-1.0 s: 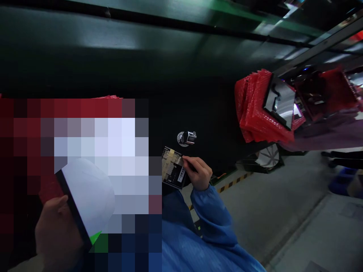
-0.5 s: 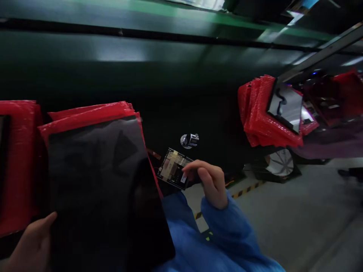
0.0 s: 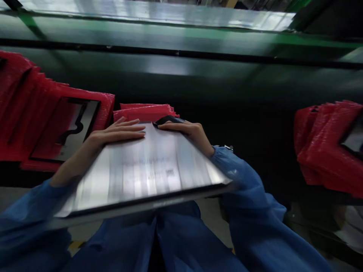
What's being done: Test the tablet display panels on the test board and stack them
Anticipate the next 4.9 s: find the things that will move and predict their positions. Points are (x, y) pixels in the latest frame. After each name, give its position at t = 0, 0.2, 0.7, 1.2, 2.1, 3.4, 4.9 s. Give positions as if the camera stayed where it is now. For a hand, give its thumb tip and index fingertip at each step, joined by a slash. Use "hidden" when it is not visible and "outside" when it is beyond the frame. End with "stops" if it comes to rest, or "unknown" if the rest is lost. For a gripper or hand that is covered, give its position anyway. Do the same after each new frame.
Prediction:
tablet display panel with black flex cable: (147, 168) (150, 153) (150, 154) (150, 154) (150, 154) (65, 136) hidden
red bubble wrap sleeve: (150, 157) (150, 157) (150, 157) (150, 157) (150, 157) (71, 141) hidden
left hand: (128, 142)/(139, 133) (116, 146)/(137, 139) (173, 142)/(179, 141) (174, 150)/(175, 153) (117, 147)/(117, 156) (53, 119)/(51, 117) unknown
right hand: (169, 131)/(159, 128) (175, 138)/(163, 136) (182, 149)/(180, 150) (180, 151)/(177, 154) (229, 140)/(223, 136) (187, 158)/(186, 149) (192, 155)/(189, 149)

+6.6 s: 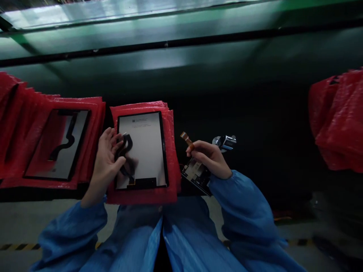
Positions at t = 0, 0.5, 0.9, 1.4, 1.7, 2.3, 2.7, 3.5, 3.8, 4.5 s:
test circuit board with orange flex cable: (198, 174) (203, 175) (211, 168) (210, 167) (210, 166) (208, 165) (208, 165) (200, 169) stops
left hand: (126, 155)/(113, 128) (122, 184)/(135, 183) (160, 163)/(159, 166) (168, 161)/(167, 165) (169, 162)/(169, 167) (167, 162)/(168, 167) (168, 165)/(170, 171) (123, 152)/(128, 147) (123, 168)/(115, 171) (110, 157)/(114, 151)
right hand: (190, 152)/(188, 151) (185, 155)/(181, 154) (175, 159)/(172, 162) (174, 162)/(173, 165) (173, 162)/(173, 167) (172, 160)/(173, 165) (172, 163)/(173, 168) (202, 158)/(196, 147) (177, 178)/(168, 165) (164, 162)/(164, 146)

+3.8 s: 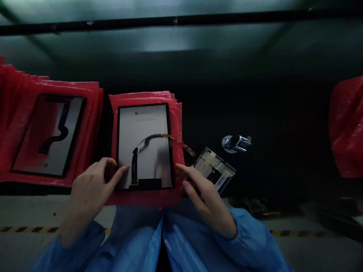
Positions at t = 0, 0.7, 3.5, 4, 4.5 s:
tablet display panel with black flex cable: (145, 146) (148, 145) (145, 157) (159, 180) (162, 180)
red bubble wrap sleeve: (146, 150) (145, 155) hidden (126, 147) (124, 142)
clear protective film: hidden hidden hidden (173, 158) (161, 167)
left hand: (125, 167)/(114, 169) (109, 154)/(114, 146) (111, 164)/(109, 173) (128, 184)/(134, 190) (132, 193)/(134, 193)
right hand: (185, 181)/(175, 166) (172, 165)/(171, 145) (184, 190)/(179, 154) (205, 142)/(208, 150) outside/(204, 267)

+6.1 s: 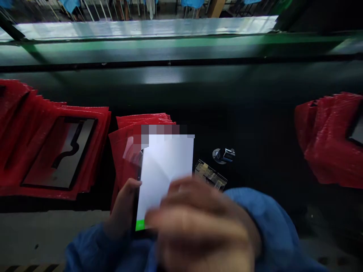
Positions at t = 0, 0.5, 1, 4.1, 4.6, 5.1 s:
tablet display panel with black flex cable: hidden (173, 186) (171, 195) hidden (160, 172) (151, 175)
red bubble wrap sleeve: hidden (129, 156) (128, 155) hidden (125, 146) (126, 139)
clear protective film: (153, 174) (147, 158) (155, 148) hidden hidden hidden
right hand: (154, 250)/(167, 243) (189, 157)/(184, 124) (199, 120)/(176, 124) unknown

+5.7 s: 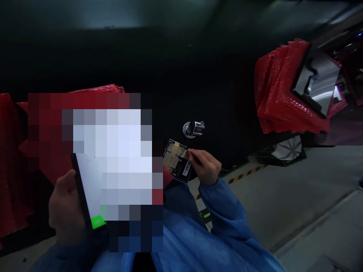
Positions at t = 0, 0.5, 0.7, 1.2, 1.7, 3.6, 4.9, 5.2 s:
tablet display panel with black flex cable: (116, 170) outside (107, 195) (99, 185) (106, 184) outside outside outside
red bubble wrap sleeve: (54, 140) (32, 147) (15, 152) (100, 190) (110, 184) outside outside outside
test circuit board with orange flex cable: (178, 160) (176, 175) (176, 175) (176, 175) (176, 175) (176, 175) (161, 183) (163, 178)
right hand: (192, 152)/(187, 150) (115, 162)/(106, 149) (102, 137)/(89, 143) (135, 152)/(126, 140) (136, 161)/(141, 163) (164, 158)/(160, 141) (129, 167)/(127, 164) (129, 170)/(125, 168)

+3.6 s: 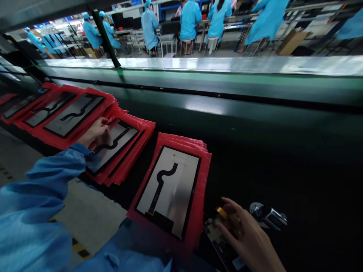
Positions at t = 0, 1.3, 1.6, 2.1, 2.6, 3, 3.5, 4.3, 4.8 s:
test circuit board with orange flex cable: (224, 242) (220, 231) (222, 230) (228, 222) (230, 221) (229, 220) (229, 222) (227, 224) (227, 224)
right hand: (220, 218)/(222, 199) (199, 197)/(196, 194) (196, 199)/(193, 195) (196, 195)/(194, 197) (196, 196)/(194, 198) (195, 196)/(193, 198) (194, 196)/(191, 198) (223, 201)/(214, 188) (193, 220)/(193, 202)

